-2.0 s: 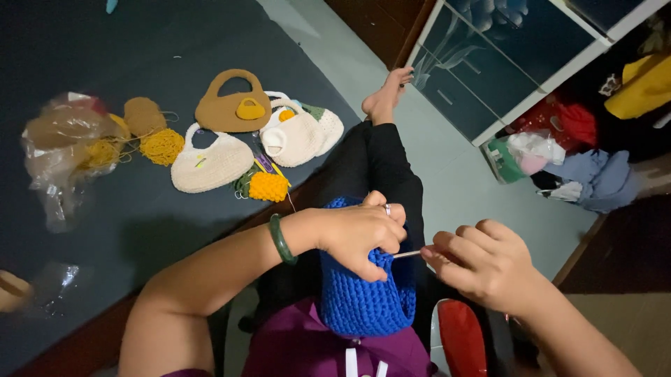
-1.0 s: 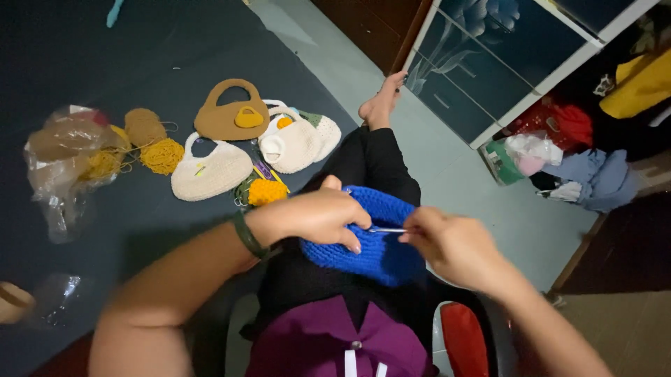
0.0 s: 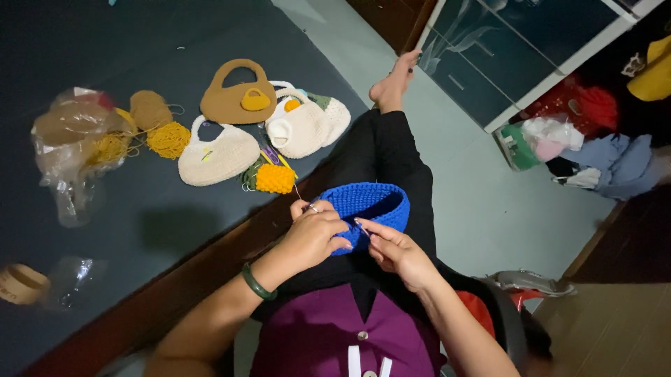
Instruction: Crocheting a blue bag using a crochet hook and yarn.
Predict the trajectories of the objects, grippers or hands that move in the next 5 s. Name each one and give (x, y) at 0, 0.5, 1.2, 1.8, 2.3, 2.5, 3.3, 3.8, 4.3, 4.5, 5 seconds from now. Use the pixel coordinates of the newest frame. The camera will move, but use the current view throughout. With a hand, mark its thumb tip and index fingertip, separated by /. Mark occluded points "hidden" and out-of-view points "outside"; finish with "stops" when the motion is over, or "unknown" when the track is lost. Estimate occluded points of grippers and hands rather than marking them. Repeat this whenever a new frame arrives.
blue crocheted bag: (362, 215) (360, 216) (351, 208) (355, 226) (360, 224) (360, 223) (350, 222) (378, 230) (365, 246) (362, 259) (383, 263)
metal crochet hook with pink handle: (368, 232) (361, 237) (361, 237) (363, 244) (368, 244) (367, 244) (360, 236) (376, 239) (395, 243) (395, 241) (413, 249)
left hand: (351, 247)/(346, 233) (336, 243)/(339, 234) (348, 243)/(345, 238) (355, 246)/(344, 236) (354, 244)/(352, 238) (353, 248)/(347, 240) (349, 245)/(346, 225) (376, 255)/(362, 212) (383, 242)/(380, 227) (377, 245)/(378, 226) (382, 259)/(383, 253)
right hand: (374, 236)/(359, 218) (369, 251)/(355, 234) (377, 249)/(365, 242) (369, 248)/(362, 244) (392, 250)/(376, 244) (378, 250)/(365, 243) (362, 243)/(351, 231) (388, 245)/(380, 235) (403, 245)/(404, 241) (404, 245)/(401, 240) (419, 246)/(431, 256)

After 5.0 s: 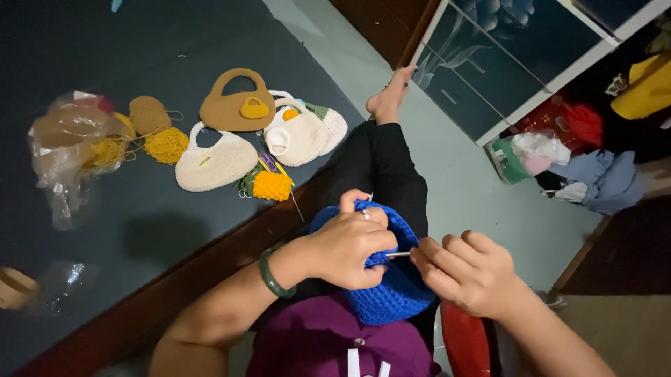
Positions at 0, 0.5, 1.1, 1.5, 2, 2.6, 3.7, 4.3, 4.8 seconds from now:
blue crocheted bag: (380, 267) (393, 271) (363, 249) (347, 227) (346, 228) (345, 232) (347, 241) (352, 236) (348, 234)
metal crochet hook with pink handle: (410, 254) (432, 261) (387, 241) (354, 251) (353, 253) (345, 262) (359, 259) (363, 262) (348, 260)
left hand: (379, 263)/(380, 257) (393, 279)/(392, 270) (369, 247)/(358, 229) (339, 264)/(337, 251) (337, 265)/(332, 255) (323, 264)/(325, 259) (353, 270)/(341, 261) (344, 270)/(338, 261) (337, 266)/(336, 245)
right hand: (416, 251)/(427, 261) (443, 264)/(461, 273) (391, 251)/(389, 257) (361, 260)/(348, 246) (358, 260)/(344, 244) (367, 273)/(347, 251) (368, 273)/(358, 255) (376, 271)/(360, 256) (360, 270)/(344, 254)

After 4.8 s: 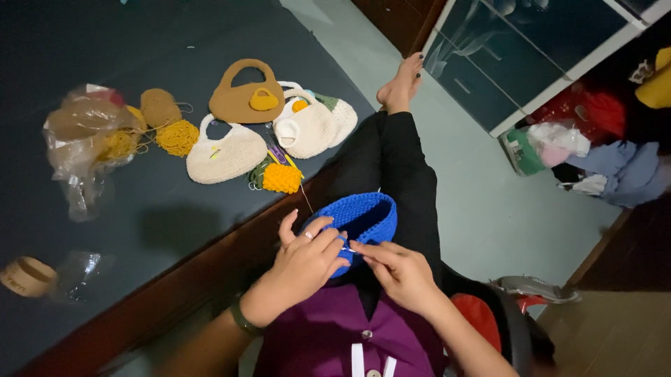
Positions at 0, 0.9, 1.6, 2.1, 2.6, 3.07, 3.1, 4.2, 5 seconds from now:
blue crocheted bag: (358, 226) (377, 238) (378, 251) (395, 263) (341, 249) (360, 215) (360, 215) (362, 213) (362, 223)
metal crochet hook with pink handle: (358, 252) (388, 243) (411, 245) (438, 252) (390, 232) (371, 235) (370, 237) (364, 240) (365, 247)
left hand: (346, 258)/(345, 237) (367, 247)/(370, 237) (387, 254)/(377, 243) (408, 294)/(414, 274) (340, 242)/(349, 232) (342, 247)/(341, 236) (342, 248)/(342, 237) (349, 248)/(349, 246) (342, 253)/(345, 248)
right hand: (370, 262)/(353, 246) (399, 242)/(399, 241) (422, 244)/(429, 253) (457, 276)/(449, 264) (397, 240)/(377, 220) (375, 244)/(361, 229) (377, 245)/(362, 229) (378, 251)/(370, 236) (387, 254)/(363, 234)

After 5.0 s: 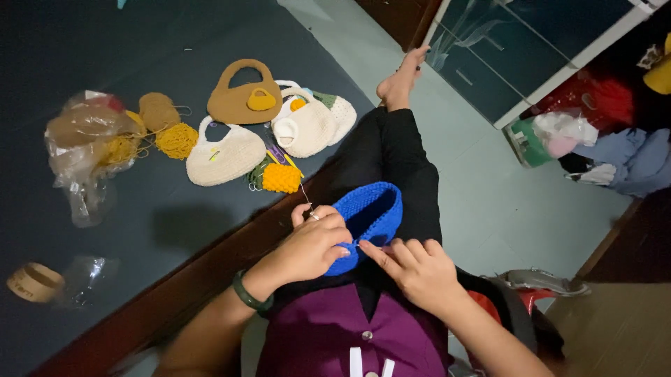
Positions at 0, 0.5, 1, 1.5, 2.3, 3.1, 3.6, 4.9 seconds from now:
blue crocheted bag: (363, 222) (364, 225) (359, 218) (380, 247) (383, 262) (398, 269) (399, 269) (361, 224)
metal crochet hook with pink handle: (366, 246) (367, 254) (362, 245) (383, 243) (413, 240) (437, 263) (439, 254) (377, 242)
left hand: (343, 252)/(346, 247) (341, 262)/(343, 260) (348, 260)/(344, 236) (368, 255)/(366, 245) (384, 255)/(376, 241) (396, 288)/(382, 270) (396, 282)/(385, 269) (343, 270)/(346, 245)
right hand: (388, 252)/(364, 233) (381, 261)/(363, 252) (368, 257)/(359, 240) (399, 249)/(393, 241) (422, 238)/(426, 244) (448, 261)/(460, 265) (475, 272)/(459, 258) (384, 249)/(375, 237)

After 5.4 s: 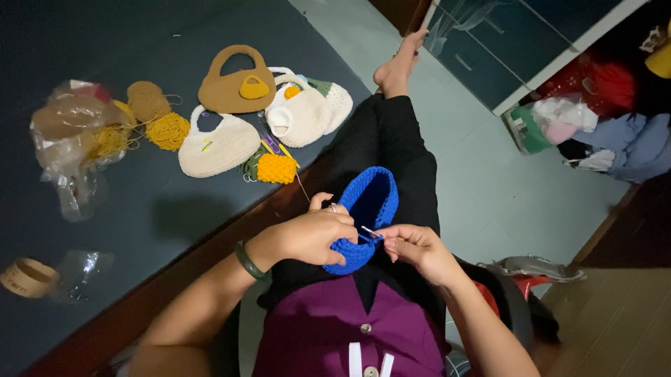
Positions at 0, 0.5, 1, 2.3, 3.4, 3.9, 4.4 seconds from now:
blue crocheted bag: (363, 218) (363, 213) (366, 209) (364, 218) (361, 209) (367, 230) (369, 258)
metal crochet hook with pink handle: (379, 236) (377, 246) (377, 243) (373, 246) (362, 226) (384, 232) (409, 242)
left hand: (345, 263)/(348, 245) (358, 253)/(355, 244) (363, 251)/(359, 249) (356, 255)/(349, 248) (360, 254)/(348, 214) (367, 250)/(372, 235) (378, 262)/(367, 251)
right hand: (388, 240)/(375, 236) (408, 250)/(383, 245) (397, 259)/(383, 241) (400, 259)/(374, 240) (375, 244)/(364, 233) (409, 242)/(395, 235) (418, 238)/(425, 249)

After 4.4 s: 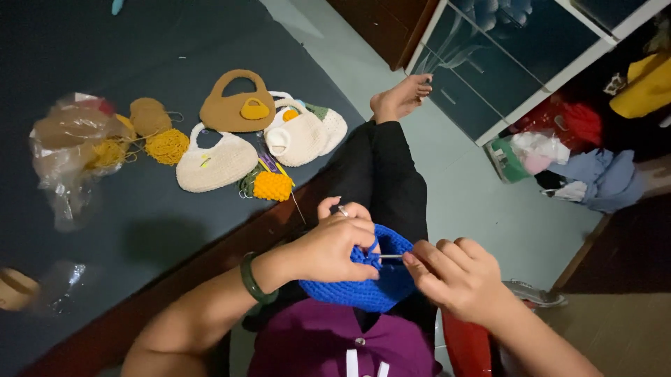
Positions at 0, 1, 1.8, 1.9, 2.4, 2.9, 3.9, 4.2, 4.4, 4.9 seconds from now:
blue crocheted bag: (363, 271) (361, 258) (346, 232) (346, 233) (353, 231) (358, 229) (358, 239) (354, 246) (353, 247) (343, 243)
metal crochet hook with pink handle: (402, 257) (374, 247) (363, 255) (360, 260) (367, 260) (373, 257) (366, 270) (366, 260) (365, 260) (367, 245)
left hand: (371, 276)/(361, 265) (362, 271)/(351, 253) (338, 273)/(335, 266) (338, 270)/(335, 266) (348, 267)/(345, 266) (360, 266)/(357, 265) (345, 280)/(346, 270) (348, 284)/(341, 274) (346, 280)/(340, 269) (318, 242)/(325, 216)
right hand: (410, 252)/(416, 263) (380, 254)/(365, 242) (373, 262)/(360, 252) (376, 267)/(362, 259) (392, 274)/(372, 256) (386, 270)/(375, 253) (395, 279)/(371, 264) (383, 270)/(366, 258) (375, 270)/(360, 249) (376, 254)/(360, 238)

